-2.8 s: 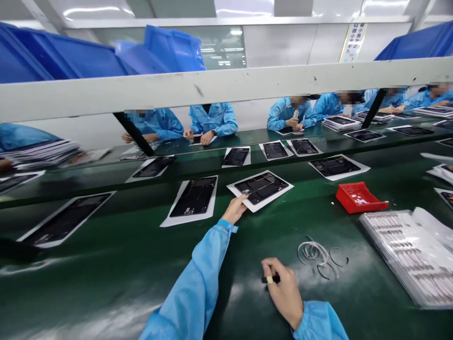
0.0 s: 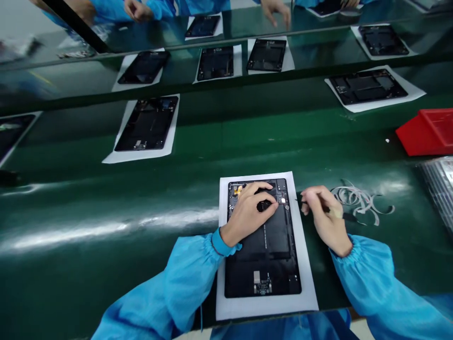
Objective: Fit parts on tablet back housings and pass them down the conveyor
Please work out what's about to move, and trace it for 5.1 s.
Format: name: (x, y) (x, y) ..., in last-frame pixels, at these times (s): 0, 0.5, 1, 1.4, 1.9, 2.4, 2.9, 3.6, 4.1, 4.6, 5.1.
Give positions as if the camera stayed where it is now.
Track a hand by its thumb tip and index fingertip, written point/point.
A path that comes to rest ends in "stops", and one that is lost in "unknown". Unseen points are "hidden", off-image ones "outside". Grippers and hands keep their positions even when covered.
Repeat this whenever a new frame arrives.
black tweezers with cream tape band: (327, 210) (311, 202) (307, 205) (311, 205) (314, 206) (330, 200) outside outside (313, 238) (385, 223) (284, 259)
white adhesive backing strip: hidden hidden hidden hidden hidden hidden (257, 285) (273, 288) (285, 250) (358, 207) hidden
left hand: (275, 203)/(276, 205) (274, 204)/(275, 206) (274, 204)/(275, 205) (275, 203)/(275, 203) (275, 202)/(275, 201) (264, 207)/(263, 207) outside/(238, 321) (269, 321)/(281, 325) unknown
right hand: (310, 192)/(301, 196) (289, 202)/(291, 204) (287, 205)/(287, 206) (293, 203)/(294, 205) (293, 205)/(295, 206) (319, 196)/(302, 200) (265, 320)/(249, 302) outside/(276, 312) (309, 236)/(300, 230) (373, 218)/(375, 208) (290, 249)/(272, 233)

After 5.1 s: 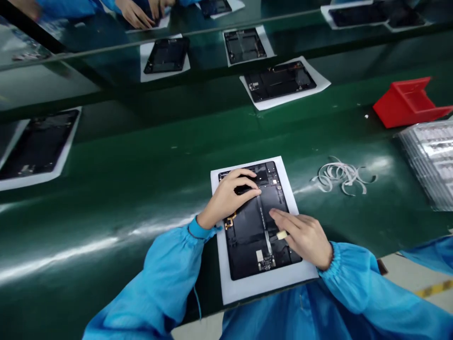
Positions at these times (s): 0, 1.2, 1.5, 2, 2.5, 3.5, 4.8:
black tablet back housing on white foam sheet: (258, 219) (258, 219) (258, 219) (258, 219) (258, 219) (237, 213) (75, 107)
black tablet back housing on white foam sheet: (280, 81) (280, 81) (280, 81) (280, 81) (280, 81) (280, 81) (220, 90)
black tweezers with cream tape band: (282, 235) (281, 235) (283, 238) (268, 205) (267, 207) (283, 192) (277, 194)
left hand: (260, 189)/(258, 189) (259, 188)/(259, 189) (260, 189)/(260, 182) (252, 220)/(255, 210) (278, 303)/(280, 242) (198, 229)/(197, 218) (189, 100)/(187, 102)
right hand: (287, 226)/(269, 214) (292, 226)/(270, 212) (291, 229)/(268, 216) (276, 199)/(259, 189) (273, 200)/(257, 189) (284, 183)/(278, 175) (277, 185)/(267, 184)

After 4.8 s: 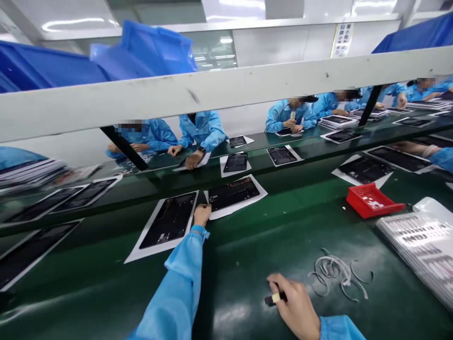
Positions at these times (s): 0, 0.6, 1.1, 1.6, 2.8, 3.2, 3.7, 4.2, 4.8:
black tablet back housing on white foam sheet: (234, 193) (234, 290) outside stops
black tweezers with cream tape band: (276, 297) (281, 288) (328, 294) (315, 303) (306, 295) (307, 296) (311, 297) (314, 295) (308, 316)
left hand: (212, 201)/(210, 201) outside/(230, 327) outside (275, 297)/(277, 299) (275, 301)/(276, 305) (274, 300)/(275, 306) (275, 298)/(274, 305) (273, 298)/(271, 284) (263, 320)/(262, 324)
right hand: (275, 285)/(266, 284) (282, 279)/(275, 267) (308, 277)/(296, 280) (293, 300)/(297, 300) (285, 296)/(290, 298) (287, 298)/(291, 301) (291, 298)/(295, 302) (295, 296)/(301, 296) (294, 310)/(289, 310)

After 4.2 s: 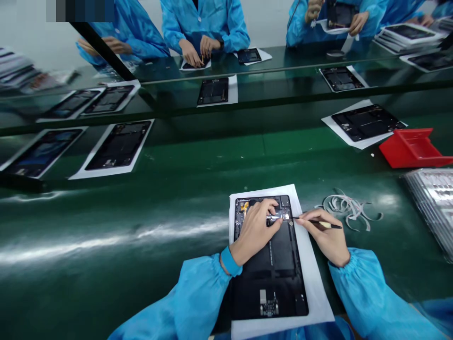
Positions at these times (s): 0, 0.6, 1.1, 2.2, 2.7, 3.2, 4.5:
black tweezers with cream tape band: (320, 223) (313, 237) (274, 337) outside (308, 250) (357, 220) (287, 258)
white adhesive backing strip: hidden hidden (266, 283) (279, 283) (287, 268) (340, 212) hidden
left hand: (277, 219)/(278, 209) (268, 232)/(268, 234) (259, 316)/(258, 313) (276, 314)/(287, 308) outside unknown
right hand: (301, 221)/(305, 221) (301, 231)/(294, 229) (271, 310)/(259, 292) (299, 320)/(285, 297) (305, 253)/(299, 251) (345, 217)/(345, 214) (289, 251)/(281, 242)

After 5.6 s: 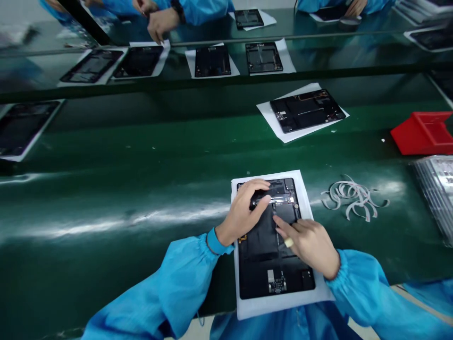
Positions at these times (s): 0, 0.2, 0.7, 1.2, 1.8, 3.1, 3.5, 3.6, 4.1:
black tablet back housing on white foam sheet: (273, 236) (273, 236) (273, 236) (279, 244) (198, 140) (150, 103) stops
black tablet back housing on white foam sheet: (307, 110) (307, 110) (307, 110) (307, 110) (307, 110) (276, 106) (266, 177) (262, 220) (267, 234)
black tweezers with cream tape band: (289, 243) (286, 228) (296, 221) (299, 210) (296, 213) (294, 213) (309, 207) (311, 209) (309, 214)
left hand: (269, 200)/(270, 195) (274, 243)/(278, 238) (278, 298)/(285, 257) (237, 243)/(250, 234) (176, 143)/(166, 134) (239, 117)/(239, 118) (250, 202)/(246, 191) (252, 250)/(248, 232) (289, 326)/(292, 316)
right hand: (280, 232)/(274, 219) (279, 217)/(273, 206) (289, 207)/(287, 202) (297, 200)/(298, 200) (293, 202)/(291, 205) (294, 201)/(289, 206) (306, 198)/(301, 185) (306, 199)/(302, 185) (302, 203)/(301, 187)

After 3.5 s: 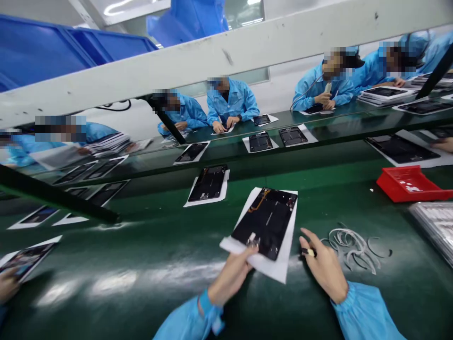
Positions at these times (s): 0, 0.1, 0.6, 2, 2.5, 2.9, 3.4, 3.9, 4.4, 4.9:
black tablet back housing on white foam sheet: (266, 222) (264, 259) (269, 275) (270, 268) stops
black tweezers with cream tape band: (309, 252) (310, 254) (308, 259) (314, 239) (311, 238) (309, 238) (312, 239) (315, 241) (321, 237) (296, 271)
left hand: (258, 246)/(255, 237) (257, 294)/(256, 280) outside (284, 236)/(284, 239) (283, 238)/(284, 239) (282, 238)/(283, 239) (283, 237)/(283, 239) (283, 236)/(285, 236) (274, 237)/(275, 232) (265, 255)/(265, 258)
right hand: (304, 242)/(300, 231) (304, 244)/(300, 231) (301, 248)/(299, 232) (298, 234)/(302, 236) (294, 236)/(298, 237) (293, 238)/(296, 239) (295, 238)/(299, 240) (299, 239)/(304, 242) (304, 233)/(309, 233) (284, 263)/(277, 258)

